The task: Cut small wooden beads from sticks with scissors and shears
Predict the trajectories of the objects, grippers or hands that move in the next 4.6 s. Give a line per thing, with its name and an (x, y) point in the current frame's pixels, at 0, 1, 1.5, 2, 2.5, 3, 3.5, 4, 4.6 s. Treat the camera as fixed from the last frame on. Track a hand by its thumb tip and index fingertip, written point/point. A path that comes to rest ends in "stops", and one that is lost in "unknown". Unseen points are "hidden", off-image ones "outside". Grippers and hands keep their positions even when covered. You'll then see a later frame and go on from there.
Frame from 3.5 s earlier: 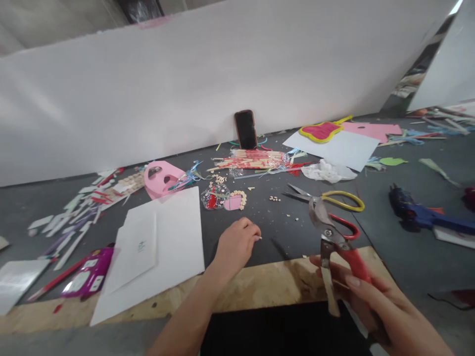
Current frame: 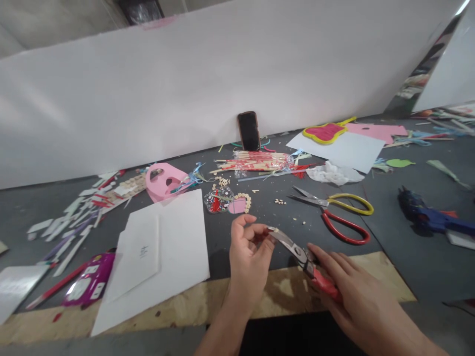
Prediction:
left hand: (275, 233)/(254, 222) (275, 232)/(257, 223) (274, 233)/(257, 223) (274, 234)/(271, 235) (273, 236)/(276, 241) stops
right hand: (322, 276)/(308, 246) (326, 280)/(306, 249) (322, 281)/(306, 255) (324, 277)/(307, 248) (318, 281)/(301, 247) (317, 283)/(300, 251) (317, 279)/(300, 246) (319, 283)/(301, 251) (315, 277)/(298, 246)

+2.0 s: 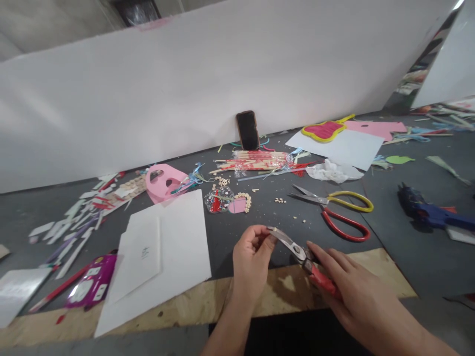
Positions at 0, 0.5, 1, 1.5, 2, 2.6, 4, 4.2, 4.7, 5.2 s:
left hand: (274, 233)/(271, 233) (273, 234)/(276, 240) stops
right hand: (324, 274)/(307, 245) (319, 278)/(301, 244) (318, 280)/(300, 248) (317, 276)/(301, 243) (319, 280)/(301, 249) (316, 275)/(298, 244) (314, 265)/(298, 238) (319, 266)/(303, 238) (321, 275)/(301, 245) (319, 275)/(301, 245)

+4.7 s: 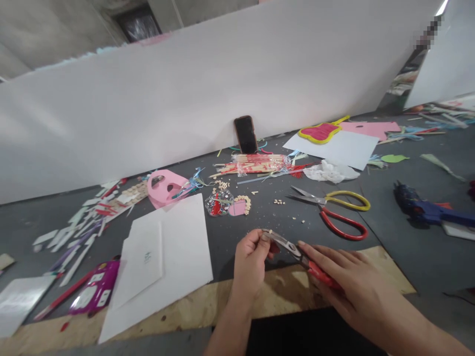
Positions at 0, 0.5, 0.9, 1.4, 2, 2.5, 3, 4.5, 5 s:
red-handled shears: (302, 259) (301, 259) (304, 252) (300, 249) (297, 250) (324, 259) (339, 236) (406, 182) (428, 172)
left hand: (269, 231)/(276, 243) (268, 229)/(276, 242) (270, 228)/(274, 240) (263, 228)/(264, 236) (272, 224)/(272, 229) (266, 201)/(273, 200) (276, 201)/(280, 203) unknown
right hand: (320, 273)/(300, 245) (318, 273)/(300, 244) (316, 265)/(301, 240) (318, 265)/(303, 241) (312, 263)/(304, 240) (346, 274)/(337, 253) (364, 246)/(350, 240) (419, 168)/(412, 167) unknown

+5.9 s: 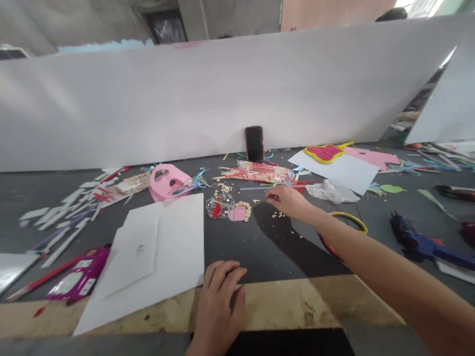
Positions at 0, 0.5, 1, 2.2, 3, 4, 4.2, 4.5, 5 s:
scissors with red and yellow handles: (343, 231) (343, 231) (343, 231) (336, 231) (307, 260) (298, 277) (296, 280) (300, 281) (334, 246)
left hand: (236, 283)/(244, 271) (235, 285)/(244, 274) (243, 278)/(251, 271) (276, 212)/(279, 215) (276, 240)/(265, 224) (270, 262)/(257, 227) (270, 263)/(257, 227) (273, 264)/(258, 229) (276, 255)/(278, 246)
right hand: (267, 198)/(267, 193) (257, 200)/(257, 193) (282, 213)/(282, 208) (332, 233)/(330, 220) (299, 273)/(295, 241) (288, 297)/(286, 256) (286, 303)/(284, 259) (288, 298)/(285, 258) (329, 246)/(328, 226)

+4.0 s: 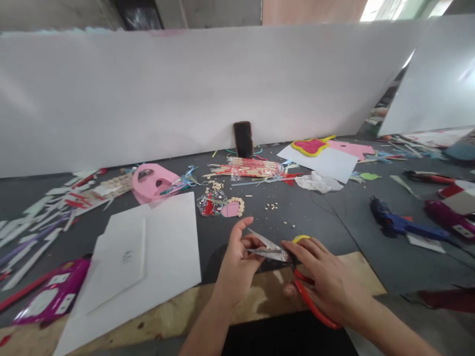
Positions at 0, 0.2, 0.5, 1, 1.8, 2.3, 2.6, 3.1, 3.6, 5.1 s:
red-handled shears: (429, 178) (429, 178) (429, 178) (429, 178) hidden hidden hidden (367, 124) (268, 223) (289, 238)
scissors with red and yellow handles: (295, 262) (293, 265) (296, 266) (324, 231) (338, 225) stops
left hand: (267, 252)/(253, 220) (267, 252)/(252, 220) (270, 253)/(254, 222) (272, 245)/(274, 236) (258, 232)/(265, 222) (244, 225)/(251, 221) (248, 227)/(257, 224) (297, 222)/(297, 213) (280, 231)/(273, 228) (307, 252)/(298, 245)
right hand: (286, 282)/(282, 244) (285, 288)/(280, 248) (286, 283)/(281, 247) (320, 231)/(318, 213) (390, 157)/(392, 160) unknown

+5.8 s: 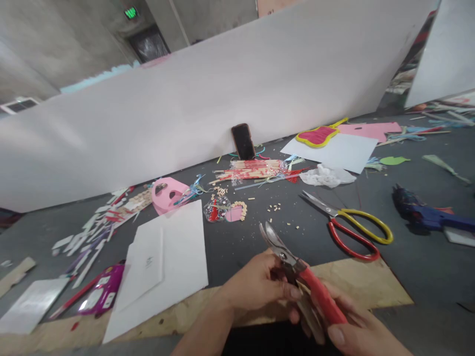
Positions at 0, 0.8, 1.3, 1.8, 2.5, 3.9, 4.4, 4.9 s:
red-handled shears: (295, 269) (313, 259) (289, 262) (292, 265) (289, 270) (277, 281) (281, 280) (281, 278)
small wooden bead piece: hidden hidden (252, 229) (253, 237) (256, 238) hidden hidden hidden
left hand: (311, 296)/(315, 276) (257, 202)/(260, 204) (255, 231)/(258, 232) (252, 236)/(254, 237) (256, 239)/(255, 244) (257, 259)/(254, 257) (255, 264)/(261, 261) (255, 260)/(261, 258)
right hand: (330, 326)/(295, 288) (325, 297)/(311, 288) (309, 296)/(292, 279) (307, 286)/(300, 288) (309, 301)/(288, 285) (307, 313)/(286, 262) (306, 304)/(290, 255) (308, 302)/(289, 258)

